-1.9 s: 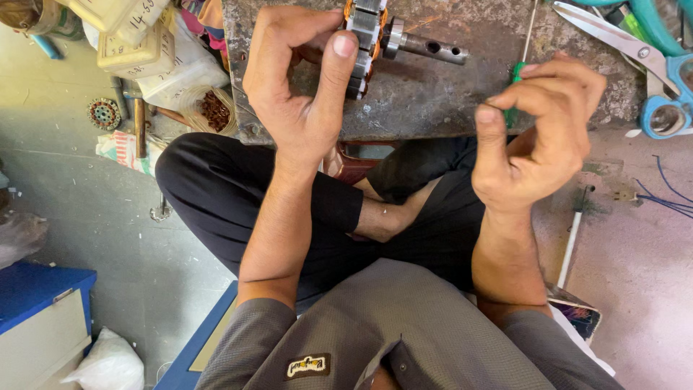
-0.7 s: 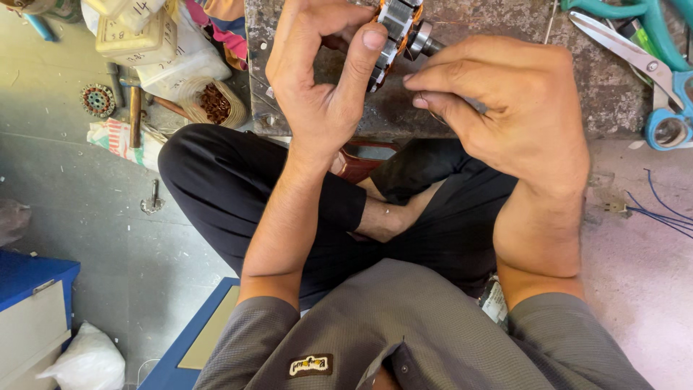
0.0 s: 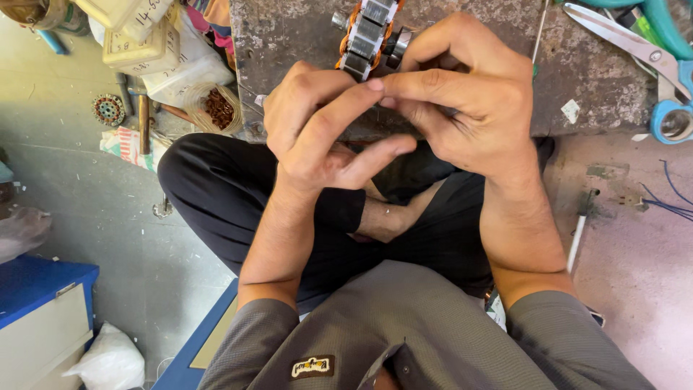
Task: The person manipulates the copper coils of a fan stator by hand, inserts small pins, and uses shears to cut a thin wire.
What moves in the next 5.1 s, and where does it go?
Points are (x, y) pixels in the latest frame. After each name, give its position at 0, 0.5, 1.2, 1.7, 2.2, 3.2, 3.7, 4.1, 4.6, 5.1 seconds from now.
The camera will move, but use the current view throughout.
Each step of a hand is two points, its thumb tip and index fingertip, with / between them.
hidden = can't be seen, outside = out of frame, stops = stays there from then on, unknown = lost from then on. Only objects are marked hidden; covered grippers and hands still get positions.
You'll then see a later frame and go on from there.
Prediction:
left hand: (411, 135)/(369, 94) (380, 97)/(363, 87) (343, 55)/(333, 27) (348, 52)/(341, 26) (348, 61)/(343, 31) stops
right hand: (390, 92)/(384, 79) (390, 100)/(404, 81) (418, 63)/(428, 67) (423, 58)/(426, 60) (412, 64)/(418, 56) (405, 55)/(415, 50) (408, 56)/(411, 50) (391, 55)/(409, 48) (388, 53)/(407, 44) (400, 69)/(408, 67)

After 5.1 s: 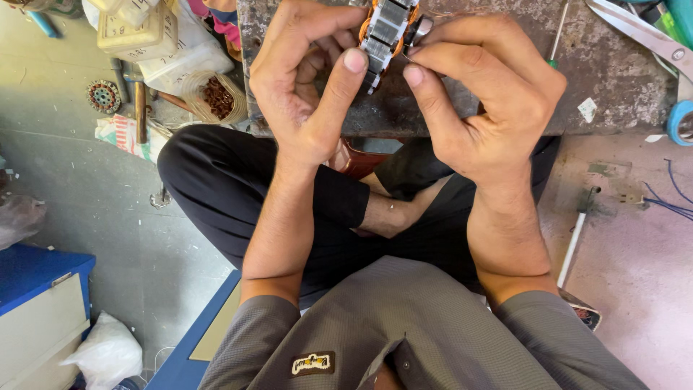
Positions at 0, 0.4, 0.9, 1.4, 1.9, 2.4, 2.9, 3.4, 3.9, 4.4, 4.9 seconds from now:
fan stator with copper coils and steel shaft: (388, 29) (387, 32) (394, 33) (402, 20) (408, 15) (416, 35) (406, 31) (414, 30) (417, 41) (340, 36) (350, 23)
left hand: (357, 49)/(355, 19) (358, 55)/(351, 22) (360, 63)/(348, 33) (360, 68)/(346, 38) (362, 59)/(350, 44) (310, 50)/(296, 51) (285, 51)/(261, 52) (261, 47)/(240, 47) (358, 76)/(311, 29) (362, 28)/(327, 12) (339, 24)/outside
right hand: (413, 61)/(423, 59) (417, 52)/(420, 48) (416, 51)/(432, 45) (466, 51)/(484, 42) (462, 49)/(475, 31) (438, 66)/(451, 45) (456, 71)/(441, 22) (449, 62)/(440, 22) (457, 52)/outside (415, 45)/(444, 7) (424, 40)/outside

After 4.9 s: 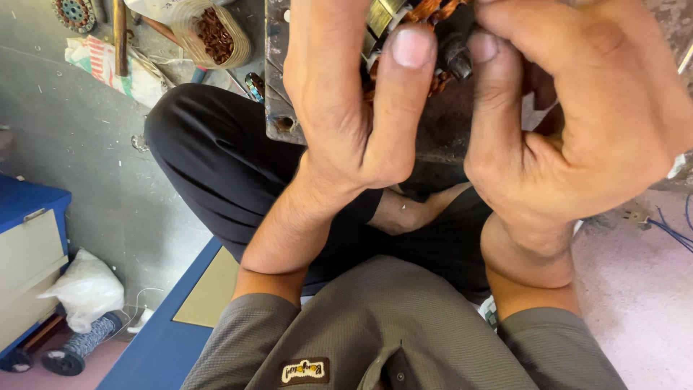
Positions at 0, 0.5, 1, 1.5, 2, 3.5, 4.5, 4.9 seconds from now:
fan stator with copper coils and steel shaft: (417, 32) (449, 28) (448, 26) (444, 30) (442, 20) (440, 23) (450, 22) (446, 19)
left hand: (401, 29)/outside (421, 28)/outside (408, 39)/outside (410, 31)/outside (410, 34)/outside (411, 31)/outside (417, 29)/outside (408, 24)/outside
right hand: (502, 67)/(524, 18) (505, 69)/(521, 10) (497, 87)/(497, 26) (503, 103)/(485, 46) (504, 36)/(489, 46) (518, 61)/(507, 60) (505, 72)/(504, 65) (510, 62)/(504, 75)

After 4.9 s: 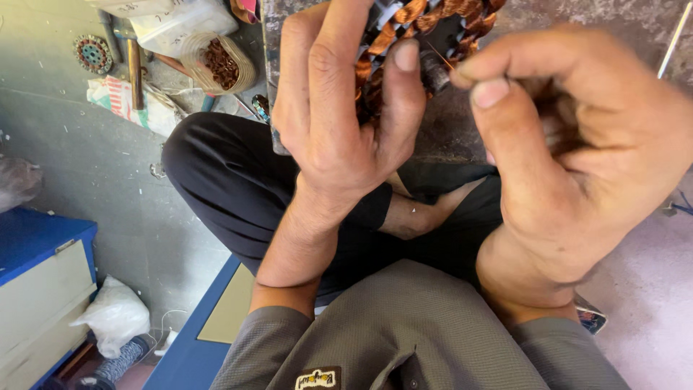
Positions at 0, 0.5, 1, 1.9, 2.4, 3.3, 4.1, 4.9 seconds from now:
fan stator with copper coils and steel shaft: (422, 38) (447, 45) (444, 51) (455, 25) (450, 23) (440, 87) (447, 124) (464, 139)
left hand: (389, 44)/outside (418, 42)/outside (420, 32)/outside (432, 49)/outside (427, 50)/outside (442, 152)/(416, 79) (413, 168)/(416, 159) (420, 165)/(444, 155)
right hand: (487, 74)/(484, 87) (503, 92)/(503, 89) (499, 92)/(496, 92) (544, 115)/(541, 101) (501, 150)/(499, 129) (471, 122)/(506, 97) (485, 172)/(489, 159) (460, 198)/(497, 188)

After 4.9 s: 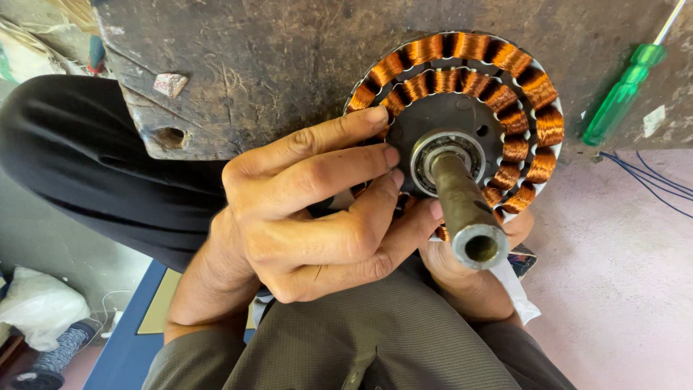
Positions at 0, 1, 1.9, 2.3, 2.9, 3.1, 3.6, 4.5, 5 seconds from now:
fan stator with copper coils and steel shaft: (453, 135) (437, 87) (444, 129) (437, 111) (418, 111) (418, 111) (418, 111) (479, 107) (451, 119)
left hand: (400, 206)/(442, 209) (456, 198)/(501, 225) (387, 162)/(365, 92) (365, 158)/(341, 82) (444, 251)/(460, 274) (488, 313)/(474, 320) (423, 224)/(405, 232) (358, 189)/(317, 121) (330, 120)/(330, 49)
right hand: (442, 198)/(487, 187) (495, 233)/(497, 219) (597, 222)/outside (547, 191)/outside (505, 285)/(524, 280) (425, 271)/(445, 284) (470, 200)/(526, 161) (472, 186)/(530, 143) (492, 210)/(546, 172)

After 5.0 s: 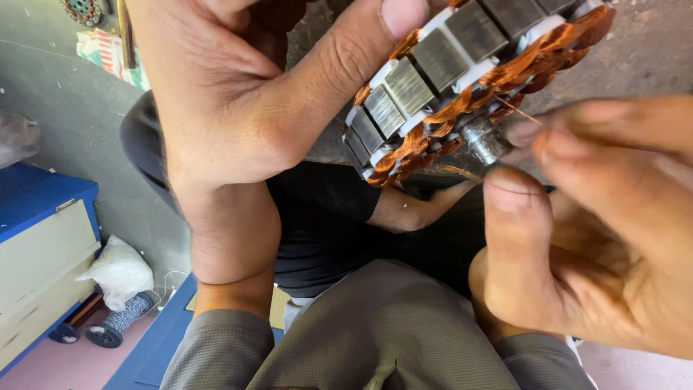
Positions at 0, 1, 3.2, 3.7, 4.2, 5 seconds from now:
fan stator with copper coils and steel shaft: (466, 85) (486, 85) hidden hidden (482, 87) (492, 76)
left hand: (368, 81)/(373, 25) (362, 86)/(375, 52) unknown
right hand: (513, 192)/(557, 143) (557, 199)/(589, 137) (511, 125)/(605, 78) (516, 107)/(597, 65) (530, 92)/(598, 63) (483, 160)/(565, 116)

